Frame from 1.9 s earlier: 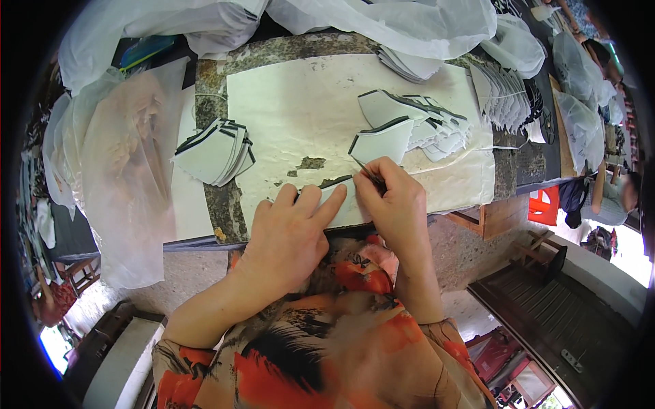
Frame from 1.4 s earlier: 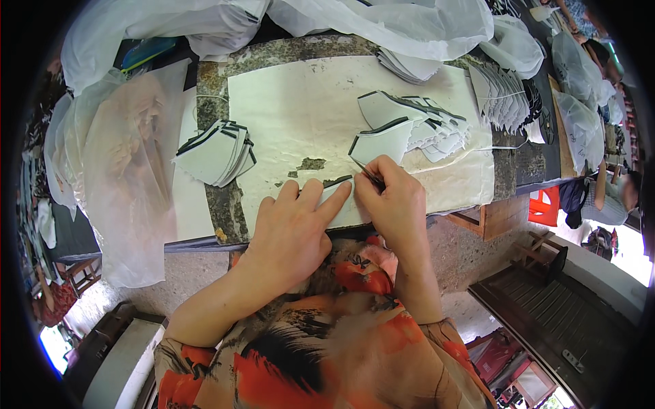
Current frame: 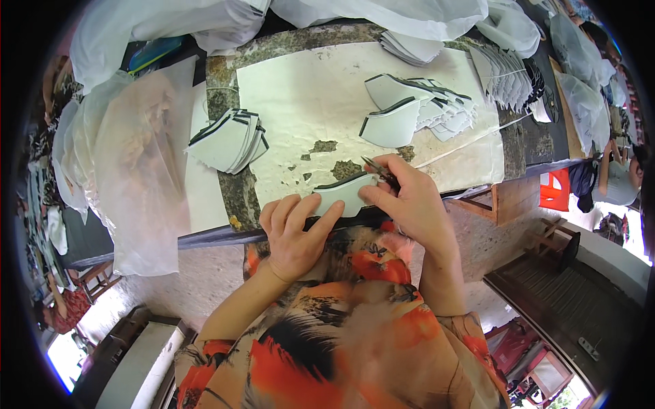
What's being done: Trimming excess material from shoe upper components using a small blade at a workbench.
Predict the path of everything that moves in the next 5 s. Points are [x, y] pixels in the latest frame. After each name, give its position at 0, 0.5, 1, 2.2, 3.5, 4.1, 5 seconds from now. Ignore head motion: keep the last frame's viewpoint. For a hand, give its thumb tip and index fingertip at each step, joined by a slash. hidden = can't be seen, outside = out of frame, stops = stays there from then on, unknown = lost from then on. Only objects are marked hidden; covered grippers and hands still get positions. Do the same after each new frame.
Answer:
small dark thread snips: [383, 174] [386, 176] [387, 157] hidden [426, 156] [409, 142] [452, 154]
pale shoe panel with black edge: [344, 194] [342, 206] [334, 206] [350, 209] [376, 157] [375, 137] [380, 112]
pale shoe panel with black edge: [391, 125] [391, 125] [391, 125] [391, 125] [385, 127] [376, 118] hidden
thin white tape strip: [455, 149] [462, 149] [465, 132] [484, 137] [530, 112] stops
left hand: [324, 220]/[339, 205] [358, 190]/[352, 184] [343, 177]/[343, 182] [356, 180]/[364, 174] [369, 127]/[361, 117] [367, 144]/[361, 112] [413, 52]/[404, 19]
right hand: [368, 189]/[376, 173] [371, 186]/[372, 173] [383, 181]/[376, 166] [382, 170]/[375, 173] [404, 151]/[407, 148] [397, 145]/[407, 119] [434, 143]/[455, 122]

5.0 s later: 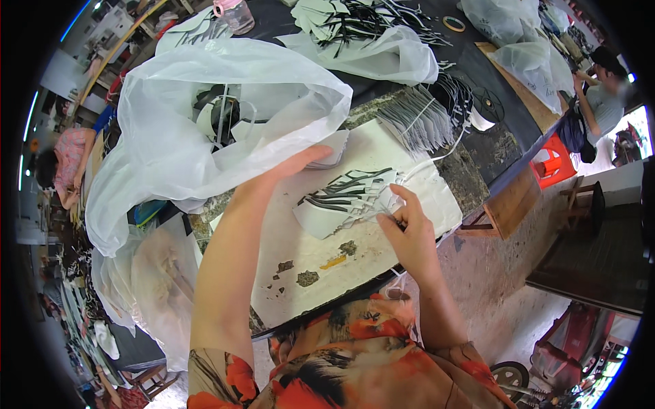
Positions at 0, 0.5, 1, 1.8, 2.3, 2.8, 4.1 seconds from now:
small dark thread snips: [398, 222] [419, 222] [415, 233] [334, 253] [334, 240] [349, 239] [378, 242]
pale shoe panel with black edge: [321, 217] [321, 217] [321, 217] [321, 217] [324, 195] [351, 189] [351, 189]
pile of taped shoe panels: [354, 197] [354, 197] [354, 197] [354, 197] [361, 188] stops
stack of black-edged shoe panels: [327, 150] [330, 154] [323, 159] [331, 152] [324, 148] [307, 245] [309, 239]
thin white tape strip: [423, 164] [410, 174] [407, 192] [420, 173] [409, 181] [411, 180] [413, 198]
left hand: [327, 150]/[312, 118] [331, 174]/[317, 134] [327, 176]/[312, 140] [333, 179]/[322, 133] [326, 171]/[311, 136] [306, 274]/[300, 235] [327, 263]/[319, 222]
right hand: [378, 221]/[391, 191] [400, 219]/[406, 214] [398, 230]/[403, 222] [338, 257]/[332, 242] [339, 244]/[334, 222] [342, 241]/[342, 226] [353, 248]/[356, 249]

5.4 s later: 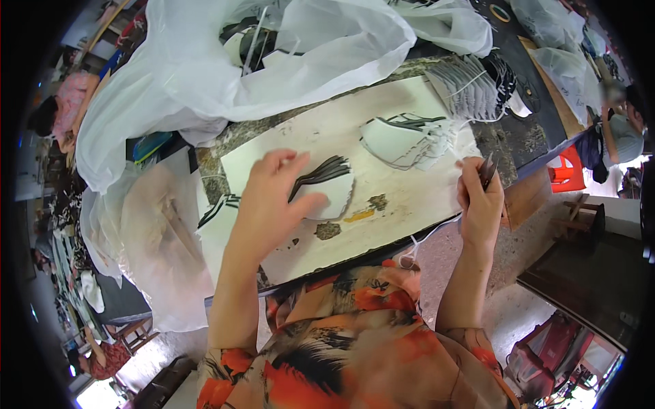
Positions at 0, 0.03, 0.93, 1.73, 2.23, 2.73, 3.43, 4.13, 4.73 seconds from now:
small dark thread snips: [486, 172] [478, 177] [378, 197] [403, 201] [403, 228] [364, 229] stops
pale shoe panel with black edge: hidden hidden [329, 195] [353, 228] [343, 230] [339, 245] stops
thin white tape strip: [454, 149] [454, 152] hidden hidden [413, 187] [411, 186] [410, 184] stops
left hand: [324, 194]/[313, 152] [315, 206]/[305, 167] [314, 211]/[307, 181] [305, 229]/[300, 194] [324, 274]/[329, 255] [327, 277]/[331, 257] [328, 273]/[331, 256] stops
right hand: [462, 164]/[458, 163] [460, 170]/[456, 170] [354, 201]/[354, 191] [387, 207]/[383, 206] [385, 231]/[388, 225] [342, 233]/[349, 234] [346, 231]/[354, 232] stops

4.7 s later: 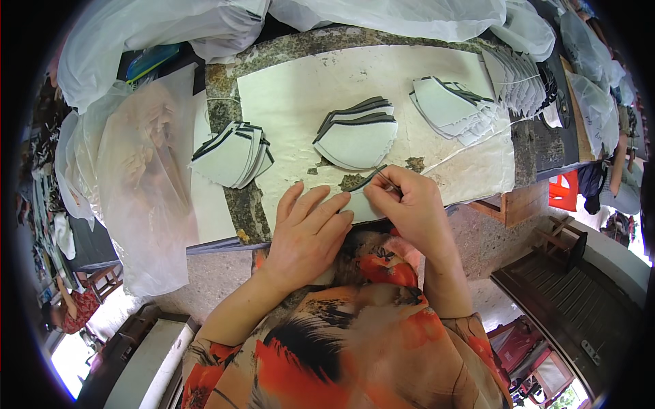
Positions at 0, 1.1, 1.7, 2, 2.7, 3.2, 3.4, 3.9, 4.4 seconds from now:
small dark thread snips: [391, 186] [395, 191] [401, 191] [405, 184] [411, 181] [410, 188] [413, 189] [403, 196] [406, 199]
pale shoe panel with black edge: [360, 201] [364, 207] [368, 207] [372, 205] [384, 202] [365, 204] [363, 206] [369, 210] [370, 210]
thin white tape strip: [458, 152] [456, 157] [457, 157] [458, 155] [463, 155] [470, 161] [468, 161] [476, 163] [479, 163]
left hand: [343, 228]/[348, 216] [336, 224]/[354, 200] [334, 228]/[354, 198] [337, 230]/[360, 197] [346, 225]/[378, 190] [349, 222]/[343, 177] [348, 225]/[332, 182] [351, 200]/[345, 184] [356, 221]/[353, 191]
right hand: [371, 188]/[378, 189] [381, 194]/[389, 188] [385, 194]/[391, 185] [390, 189]/[395, 182] [403, 183]/[405, 177] [400, 185]/[407, 178] [396, 193]/[405, 173] [390, 200]/[397, 176] [391, 204]/[399, 177]

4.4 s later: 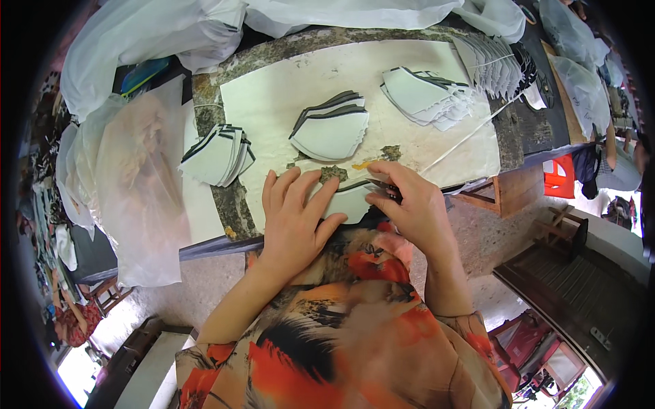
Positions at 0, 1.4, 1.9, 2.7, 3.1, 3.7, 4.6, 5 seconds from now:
small dark thread snips: [386, 188] hidden hidden [414, 168] [458, 156] [426, 141] [399, 143] [415, 142]
pale shoe panel with black edge: [351, 201] [345, 222] [344, 219] [365, 205] [393, 164] [409, 98] stops
pale shoe panel with black edge: hidden hidden hidden hidden hidden hidden [338, 142] [352, 153]
thin white tape strip: [456, 145] [460, 134] [460, 133] [465, 128] [478, 113] [471, 109] stops
left hand: [339, 213]/[333, 184] [350, 200]/[361, 180] [351, 194]/[362, 175] [361, 195]/[356, 195] [340, 176]/[337, 159] [317, 164]/[311, 125] [328, 160]/[326, 122] [331, 181]/[329, 121]
right hand: [372, 194]/[377, 167] [380, 176]/[373, 176] [379, 173]/[371, 181] [384, 173]/[387, 179] [428, 150]/[427, 153] [417, 131]/[423, 116] [368, 145]/[374, 139] [384, 153]/[389, 146]

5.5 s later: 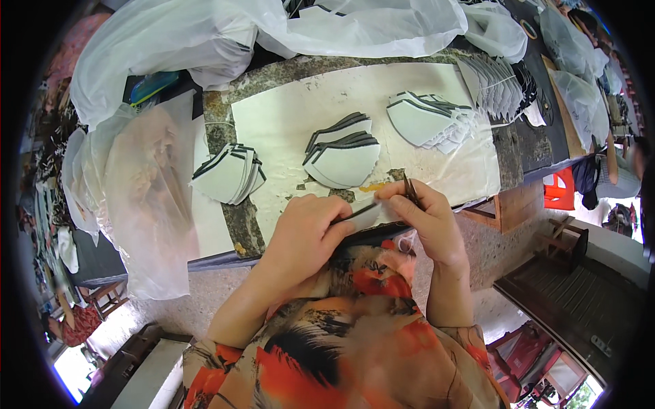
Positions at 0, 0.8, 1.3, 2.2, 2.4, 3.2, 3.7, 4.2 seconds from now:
small dark thread snips: [411, 193] [390, 230] [386, 224] [354, 215] [354, 215] [362, 211] [364, 208] [371, 196]
pale shoe panel with black edge: [362, 216] [349, 210] [342, 219] [330, 226] [331, 226] [340, 226] [342, 224] [348, 220]
thin white tape strip: [452, 158] [453, 173] [442, 173] [428, 169] [428, 169] [432, 166] [433, 165] [440, 162]
left hand: [348, 230]/[344, 216] [356, 240]/[352, 236] [323, 252]/[328, 236] [324, 254]/[329, 237] [325, 252]/[330, 236] [328, 243]/[331, 220] [330, 243]/[331, 218] [334, 238]/[338, 214]
right hand: [390, 201]/[390, 201] [373, 235]/[372, 213] [362, 233]/[365, 226] [339, 215]/[345, 209] [339, 215]/[345, 209] [351, 210]/[357, 205] [351, 209]/[358, 203] [360, 197]/[368, 190]

